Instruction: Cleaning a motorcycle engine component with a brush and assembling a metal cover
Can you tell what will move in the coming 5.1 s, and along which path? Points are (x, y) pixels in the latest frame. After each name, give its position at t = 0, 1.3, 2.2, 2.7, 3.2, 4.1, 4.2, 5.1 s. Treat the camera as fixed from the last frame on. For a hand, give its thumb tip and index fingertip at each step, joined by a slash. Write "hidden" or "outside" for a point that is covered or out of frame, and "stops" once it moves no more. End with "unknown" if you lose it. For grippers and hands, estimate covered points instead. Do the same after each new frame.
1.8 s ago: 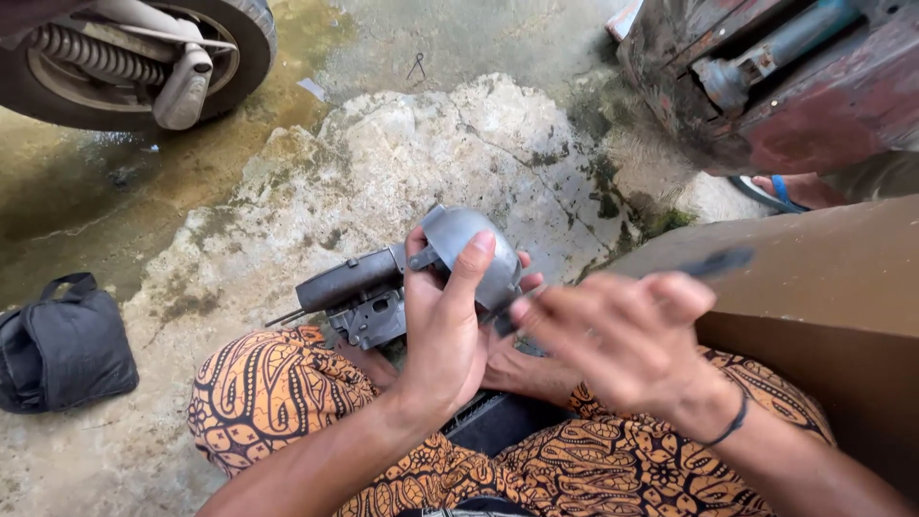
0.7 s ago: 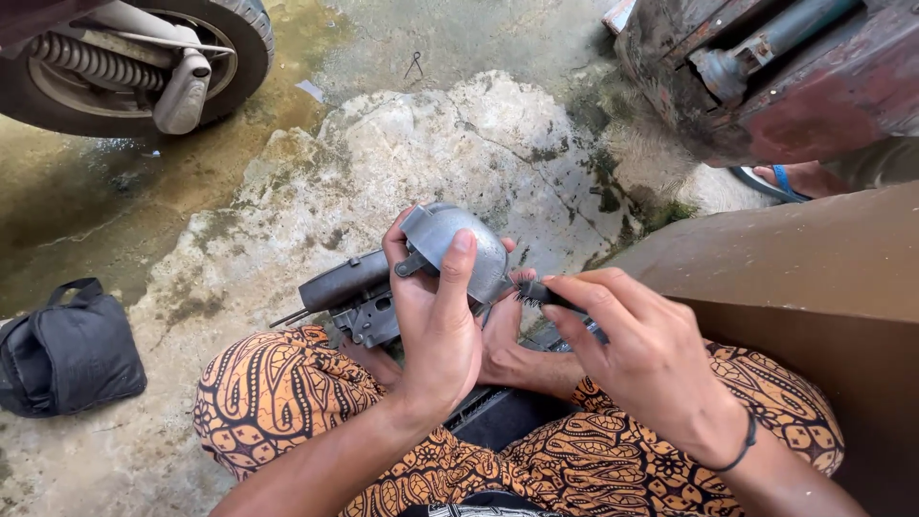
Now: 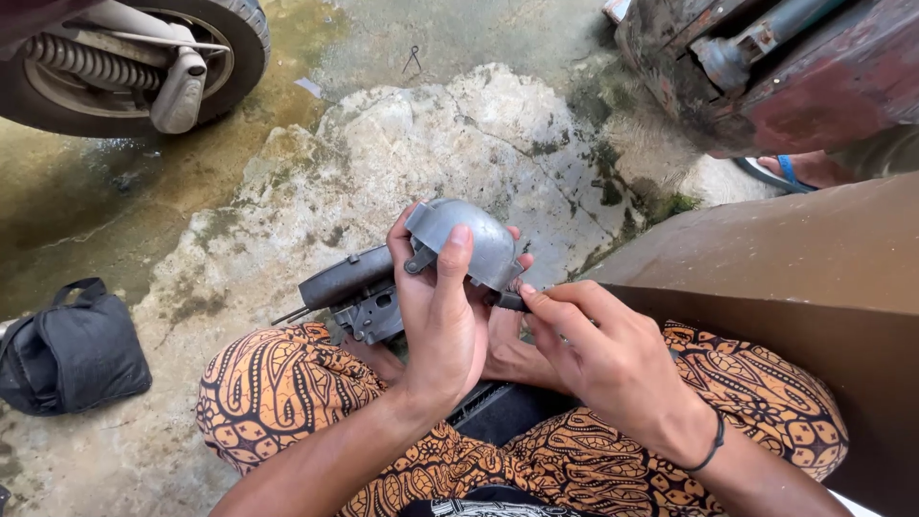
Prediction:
gray domed metal cover: (465, 247) (529, 305) (509, 330) (504, 333) (500, 344) stops
black cleaning brush: (528, 306) (627, 298) (600, 289) (612, 274) (565, 290) (604, 267) (602, 288) (587, 316)
left hand: (455, 231)/(432, 212) (505, 321)/(484, 264) (488, 289)/(506, 279) (475, 287)/(503, 279) (484, 301)/(508, 293) (490, 302)/(513, 296) (494, 305)/(517, 308) (493, 310)/(516, 310)
right hand: (536, 317)/(527, 291) (582, 299)/(574, 263) (573, 294)/(574, 272) (585, 270)/(579, 251) (542, 315)/(546, 297) (566, 289)/(573, 272) (572, 308)/(583, 300) (555, 328)/(550, 313)

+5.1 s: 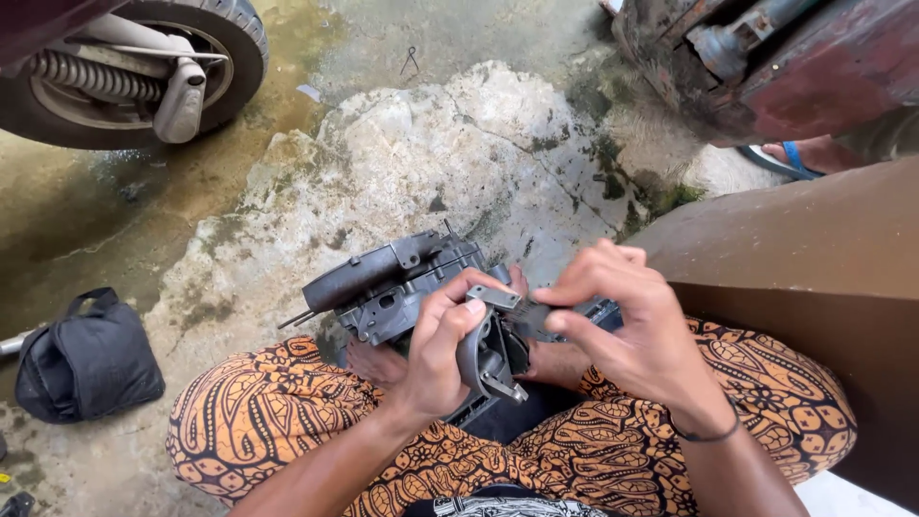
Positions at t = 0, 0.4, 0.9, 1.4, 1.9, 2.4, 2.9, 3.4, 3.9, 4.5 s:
gray domed metal cover: (490, 346) (489, 351) (475, 345) (488, 338) (489, 321) (491, 313) (486, 311) (487, 314) stops
black cleaning brush: (574, 309) (590, 265) (571, 275) (593, 288) (605, 281) (588, 304) (577, 313) (579, 319) (573, 318) (547, 360)
left hand: (480, 305)/(505, 304) (493, 327)/(518, 320) (485, 331)/(507, 319) (532, 346)/(499, 305) (536, 320)/(495, 289) (528, 310)/(488, 292) (523, 311)/(488, 290) (525, 314)/(490, 297) (522, 315)/(485, 296) (523, 326)/(494, 304)
right hand: (541, 322)/(538, 307) (553, 284)/(562, 275) (537, 299)/(553, 297) (552, 306)/(550, 295) (556, 291)/(562, 277) (554, 312)/(558, 285) (551, 320)/(552, 291) (554, 324)/(557, 298) (551, 326)/(553, 297) (510, 372)/(515, 338)

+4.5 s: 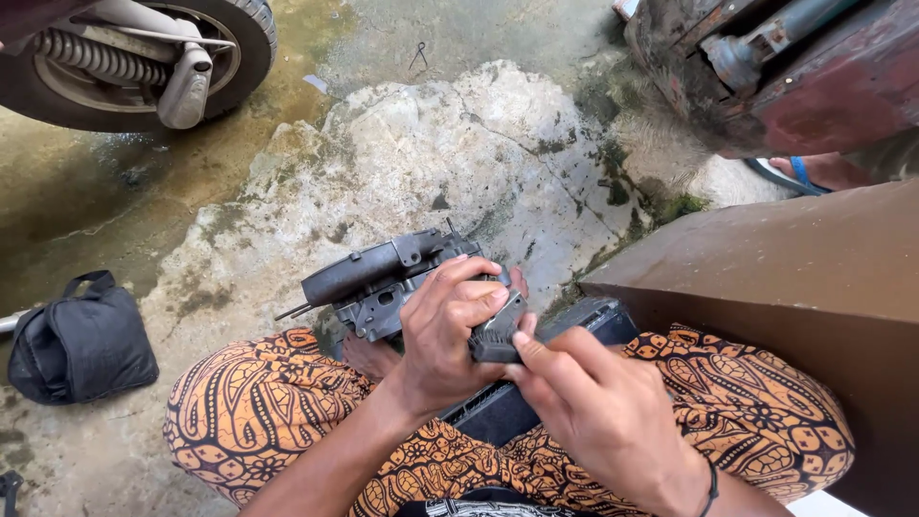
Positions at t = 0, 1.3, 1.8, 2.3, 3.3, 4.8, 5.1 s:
black cleaning brush: (553, 360) (572, 337) (575, 338) (594, 323) (601, 327) (600, 345) (614, 329)
left hand: (531, 326)/(503, 302) (526, 332)/(507, 309) (537, 365)/(508, 305) (539, 342)/(515, 294) (557, 354)/(514, 291) (547, 353)/(521, 299) (548, 351)/(519, 297)
right hand: (516, 371)/(522, 337) (515, 353)/(511, 341) (531, 349)/(507, 340) (541, 331)/(537, 319) (523, 362)/(538, 333) (534, 357)/(533, 360) (537, 346)/(550, 341)

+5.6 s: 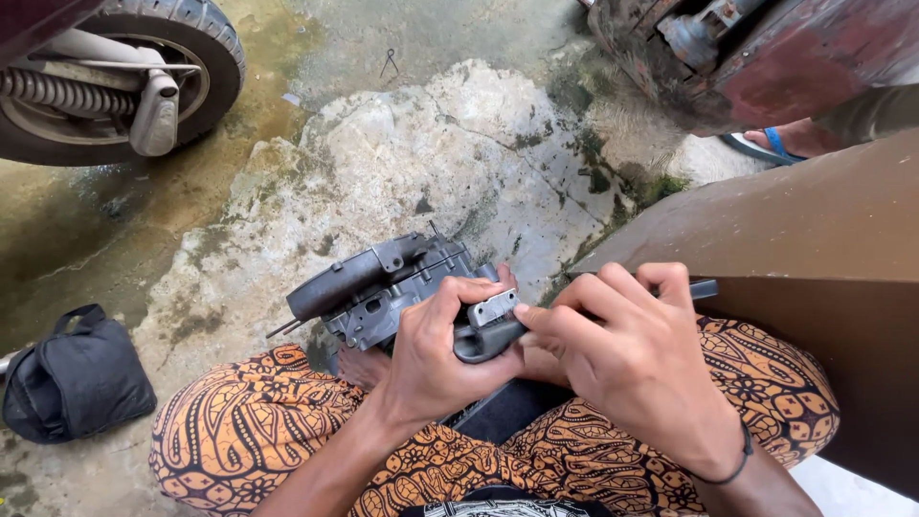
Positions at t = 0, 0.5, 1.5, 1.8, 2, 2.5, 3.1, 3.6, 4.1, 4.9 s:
gray domed metal cover: (485, 323) (490, 330) (485, 335) (477, 322) (475, 317) (488, 310) (495, 313) (507, 313) (513, 304) (486, 309)
black cleaning brush: (586, 316) (589, 327) (568, 348) (585, 313) (560, 318) (597, 287) (598, 320) (597, 316) (600, 307) (674, 263)
left hand: (517, 342)/(494, 293) (535, 357)/(498, 299) (522, 360)/(499, 301) (518, 346)/(485, 288) (514, 347)/(483, 281) (523, 332)/(494, 279) (547, 359)/(504, 278) (548, 352)/(516, 283) (550, 351)/(524, 283) (536, 325)/(505, 279)
right hand: (514, 338)/(526, 320) (520, 357)/(531, 339) (502, 376)/(502, 367) (525, 327)/(525, 319) (496, 355)/(505, 338) (556, 289)/(540, 292) (536, 346)/(531, 330) (546, 330)/(533, 329) (548, 314)/(536, 307) (607, 266)/(616, 250)

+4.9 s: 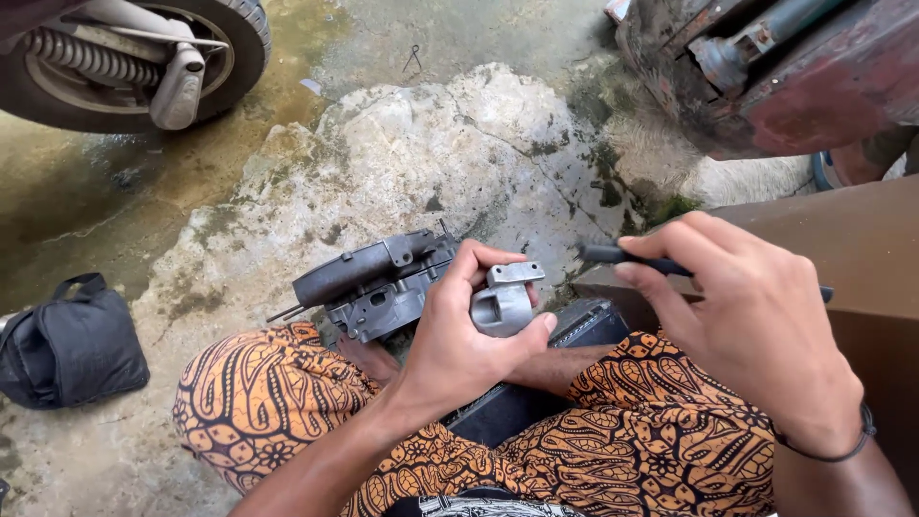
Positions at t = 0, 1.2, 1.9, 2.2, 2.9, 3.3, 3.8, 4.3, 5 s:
gray domed metal cover: (503, 302) (486, 292) (475, 295) (474, 290) (475, 289) (469, 289) (460, 289) (459, 283) (464, 296)
black cleaning brush: (698, 271) (595, 293) (554, 343) (570, 320) (561, 338) (563, 339) (549, 353) (552, 345) (545, 352)
left hand: (552, 322)/(524, 273) (458, 257)/(497, 228) (453, 255)/(498, 233) (449, 252)/(490, 228) (445, 252)/(483, 222) (440, 256)/(476, 221) (429, 252)/(468, 222) (424, 244)/(471, 221) (438, 253)/(484, 232)
right hand: (629, 270)/(638, 254) (597, 311)/(570, 268) (563, 353)/(533, 336) (597, 319)/(555, 311) (556, 339)/(538, 327) (508, 378)/(541, 333) (516, 378)/(519, 336) (501, 387)/(532, 341) (533, 361)/(523, 341)

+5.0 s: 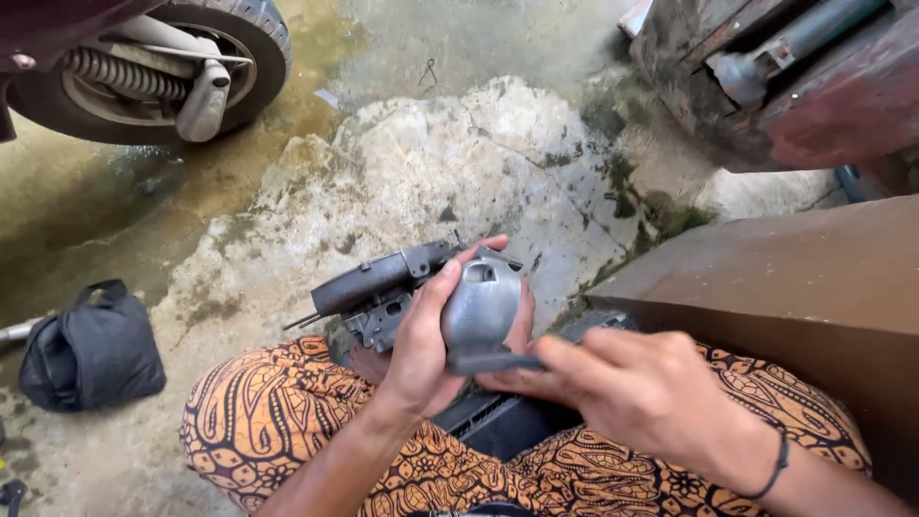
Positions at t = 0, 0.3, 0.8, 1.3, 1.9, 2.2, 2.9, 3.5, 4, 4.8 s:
gray domed metal cover: (481, 304) (484, 300) (481, 307) (480, 296) (483, 298) (476, 295) (463, 288) stops
black cleaning brush: (563, 363) (564, 350) (576, 354) (580, 344) (580, 347) (567, 357) (563, 352) (574, 336) (560, 362) (588, 332)
left hand: (456, 262)/(501, 241) (456, 258)/(501, 237) (459, 262)/(505, 239) (448, 266)/(491, 230) (455, 275)/(492, 231) (446, 268)/(486, 228) (428, 247)/(478, 230) (430, 243)/(476, 226) (427, 243)/(482, 231) (429, 239)/(475, 227)
right hand: (550, 372)/(540, 351) (517, 391)/(546, 356) (538, 383)/(550, 342) (531, 372)/(563, 334) (525, 392)/(552, 345) (533, 380)/(547, 350) (521, 384)/(535, 340) (523, 371)/(541, 319) (532, 375)/(539, 351) (555, 348)/(558, 304)

